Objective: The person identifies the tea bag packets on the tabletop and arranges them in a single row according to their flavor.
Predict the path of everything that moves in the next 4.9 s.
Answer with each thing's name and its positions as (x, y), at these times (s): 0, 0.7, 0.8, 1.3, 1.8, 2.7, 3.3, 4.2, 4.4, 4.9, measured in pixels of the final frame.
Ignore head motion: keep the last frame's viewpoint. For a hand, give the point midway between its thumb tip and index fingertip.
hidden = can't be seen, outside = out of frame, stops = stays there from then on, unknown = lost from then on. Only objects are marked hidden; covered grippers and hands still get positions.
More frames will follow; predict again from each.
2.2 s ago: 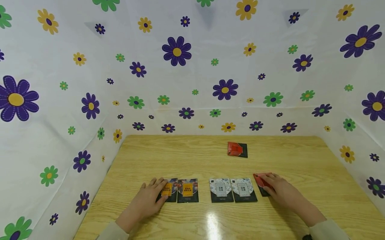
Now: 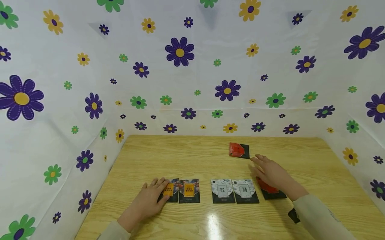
red and black tea bag packet: (239, 151) (239, 151) (239, 151) (239, 150) (240, 152) (248, 156) (254, 160) (260, 162) (262, 163) (266, 165)
right hand: (250, 163) (240, 149) (240, 148) (237, 149) (237, 150) (244, 154) (249, 158) (256, 161) (258, 161) (262, 163)

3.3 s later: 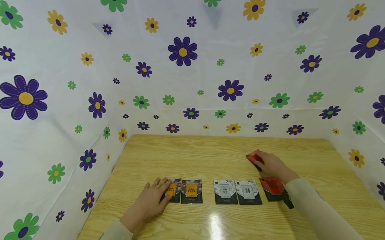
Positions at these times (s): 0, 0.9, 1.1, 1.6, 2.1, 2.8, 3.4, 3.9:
red and black tea bag packet: (257, 161) (264, 163) (265, 164) (269, 166) (275, 167) (284, 172) (291, 178) (293, 183)
right hand: (252, 158) (259, 161) (261, 162) (265, 164) (271, 163) (280, 167) (286, 172) (286, 177)

